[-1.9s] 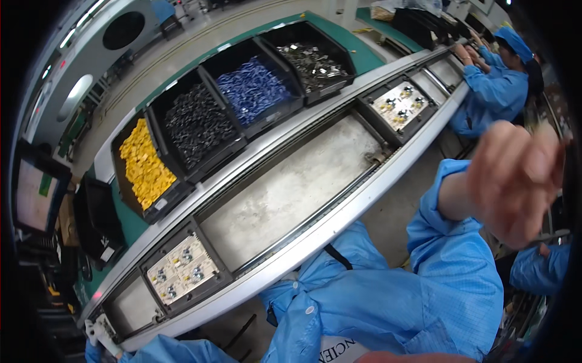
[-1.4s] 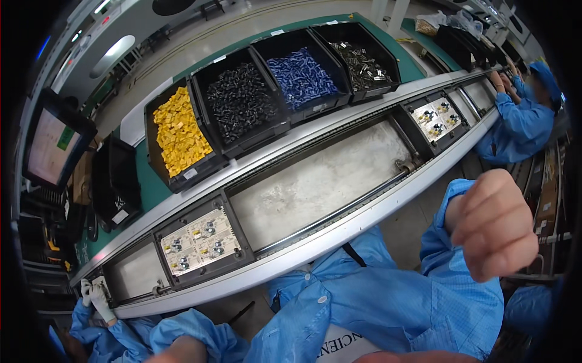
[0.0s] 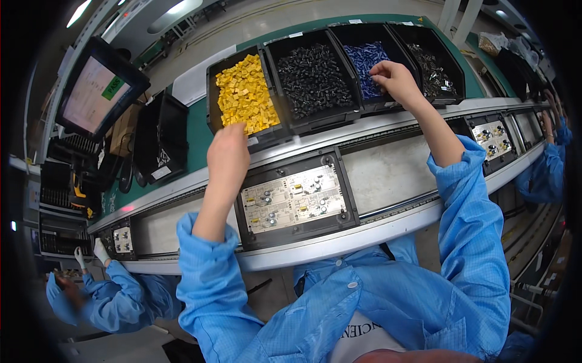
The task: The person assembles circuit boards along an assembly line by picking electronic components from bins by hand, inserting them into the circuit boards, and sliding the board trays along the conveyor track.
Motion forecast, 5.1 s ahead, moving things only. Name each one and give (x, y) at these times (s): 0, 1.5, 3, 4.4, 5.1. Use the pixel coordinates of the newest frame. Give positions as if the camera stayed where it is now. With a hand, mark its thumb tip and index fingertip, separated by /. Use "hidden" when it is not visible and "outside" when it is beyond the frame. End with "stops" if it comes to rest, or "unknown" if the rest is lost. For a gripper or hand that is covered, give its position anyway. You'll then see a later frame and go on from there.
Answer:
yellow box capacitor: hidden (313, 192) (330, 196) stops
yellow box capacitor: hidden hidden hidden (291, 179) (318, 201)
small blue capacitor: (371, 74) (351, 169) (351, 183) (345, 191) hidden
left hand: (247, 140)/(243, 127) (302, 192)/(308, 187) (242, 143)/(242, 139) (289, 183)/(289, 177) (299, 198)/(304, 193)
right hand: (373, 79)/(371, 76) (357, 167)/(350, 166) (355, 181)/(349, 179) (351, 194)/(351, 191) (374, 101)/(376, 93)

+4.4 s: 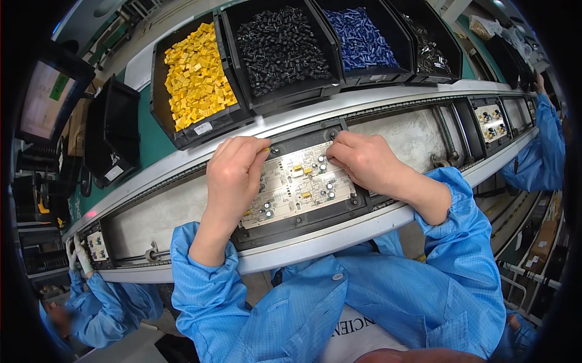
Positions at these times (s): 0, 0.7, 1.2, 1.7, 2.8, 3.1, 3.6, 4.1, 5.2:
yellow box capacitor: (270, 148) (309, 173) (334, 190) (341, 182) (361, 173) (366, 171) stops
yellow box capacitor: hidden hidden hidden hidden hidden hidden hidden (233, 121) (285, 150)
bunch of blue capacitors: hidden hidden (370, 34) (384, 98) (367, 125) (363, 125) (362, 140) (364, 163) hidden
left hand: (264, 153)/(265, 146) (278, 170)/(284, 163) (315, 190)/(319, 184) (322, 186)/(324, 180) (337, 178)/(334, 176) (213, 83)/(209, 77) (203, 78)/(195, 79) (226, 123)/(223, 111) (274, 152)/(281, 142)
right hand: (335, 161)/(336, 157) (355, 60)/(356, 51) (373, 37)/(366, 31) (384, 88)/(375, 90) (372, 119)/(360, 119) (369, 120)/(358, 120) (364, 141)/(360, 139) (369, 163)/(372, 160) (380, 145)/(377, 142)

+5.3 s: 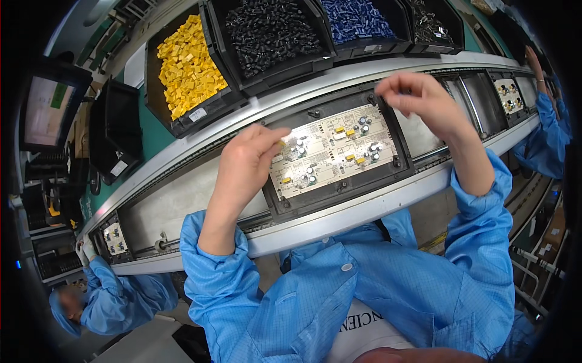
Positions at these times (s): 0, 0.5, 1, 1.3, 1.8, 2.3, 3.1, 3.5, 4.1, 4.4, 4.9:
yellow box capacitor: (282, 142) (291, 150) (294, 150) (306, 144) stops
yellow box capacitor: hidden hidden hidden hidden hidden (224, 120) (240, 138) (252, 136) (322, 158) (330, 163) (334, 161)
bunch of blue capacitors: hidden (377, 92) (384, 99) (372, 103) (367, 101) (343, 122) hidden hidden hidden hidden hidden
left hand: (278, 149)/(282, 138) (284, 154)/(284, 149) (283, 155)/(285, 149) (196, 89)/(195, 83) (193, 80)/(187, 81) (230, 120)/(225, 114) (257, 140)/(254, 133) (262, 143)/(261, 133) (303, 167)/(310, 159) (310, 175)/(315, 165) (318, 173)/(321, 168)
right hand: (388, 105)/(377, 97) (383, 87)/(369, 85) (376, 80)/(368, 96) (370, 86)/(356, 104) (371, 95)/(361, 96) (341, 119)/(348, 125) (328, 130)/(335, 126) (325, 131)/(339, 127) (356, 98)/(343, 100) (364, 93)/(358, 102) (362, 108)/(354, 113)

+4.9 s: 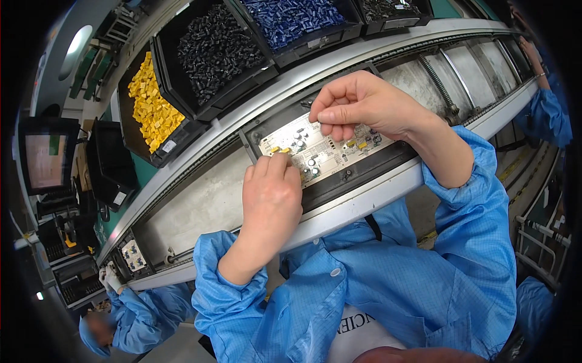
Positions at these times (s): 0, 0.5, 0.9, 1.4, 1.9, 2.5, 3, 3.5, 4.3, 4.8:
black tray with circuit board: (326, 148) (326, 148) (326, 148) (326, 148) (326, 148) (304, 151) (294, 157) stops
yellow box capacitor: (278, 189) (265, 196) (255, 202) stops
bunch of blue capacitors: hidden (321, 131) (332, 137) (336, 154) (337, 152) hidden hidden hidden hidden hidden
bunch of silver metal connectors: hidden hidden hidden hidden hidden hidden outside outside (326, 77) (325, 108)
left hand: (293, 184)/(294, 179) (298, 178)/(300, 174) (247, 168)/(247, 164) (265, 180)/(266, 176) (280, 189)/(284, 179) (235, 206)/(250, 202) (215, 154)/(226, 146) (221, 43)/(216, 25) (213, 61)/(215, 58) (227, 87)/(233, 76)
right hand: (320, 115)/(315, 120) (325, 129)/(318, 128) (333, 136)/(337, 138) (342, 153)/(347, 148) (343, 154)/(348, 147) outside outside outside (330, 70)/(326, 73) (329, 113)/(338, 114)

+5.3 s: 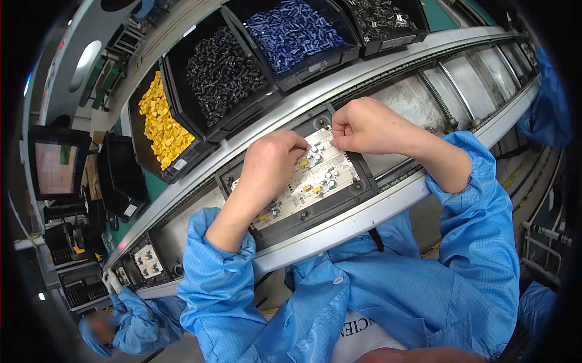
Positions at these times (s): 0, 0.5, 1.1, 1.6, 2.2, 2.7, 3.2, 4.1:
bunch of silver metal connectors: (331, 141) (333, 139) (343, 133) (346, 128) (333, 111) (345, 99) (347, 92) (338, 87)
black cylindrical capacitor: (306, 148) (315, 144) (332, 139) stops
black cylindrical capacitor: hidden hidden hidden (232, 83) (322, 167) (347, 164) (358, 161) (371, 153)
left hand: (300, 153)/(305, 145) (306, 151)/(312, 140) (231, 80)/(228, 69) (234, 84)/(230, 76) (317, 171)/(320, 164) (332, 171)/(338, 166) (339, 169)/(344, 164) (263, 92)/(265, 86)
right hand: (341, 143)/(345, 142) (341, 140)/(349, 138) (356, 134)/(360, 134) (356, 130)/(361, 128) (341, 117)/(358, 115) (340, 92)/(325, 91) (337, 96)/(322, 92) (339, 87)/(334, 90)

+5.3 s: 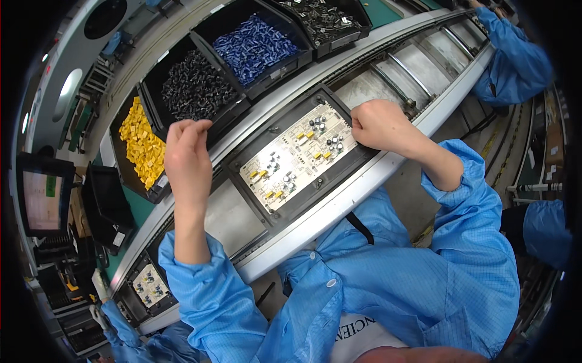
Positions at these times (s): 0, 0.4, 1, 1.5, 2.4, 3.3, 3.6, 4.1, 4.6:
black cylindrical capacitor: (208, 126) (240, 171) (267, 155) (275, 150) (284, 143) stops
left hand: (203, 133)/(206, 123) (242, 173)/(240, 162) (263, 159)/(265, 152) (267, 157)/(269, 152) (233, 125)/(233, 119) (188, 118)/(189, 107) (240, 167)/(245, 156) (257, 177)/(258, 167) (263, 177)/(264, 168)
right hand: (360, 126)/(363, 127) (360, 124)/(368, 124) (321, 102)/(310, 104) (321, 106)/(312, 106) (323, 111)/(316, 109) (306, 119)/(303, 119) (320, 119)/(323, 118) (325, 130)/(329, 131) (325, 124)/(332, 124)

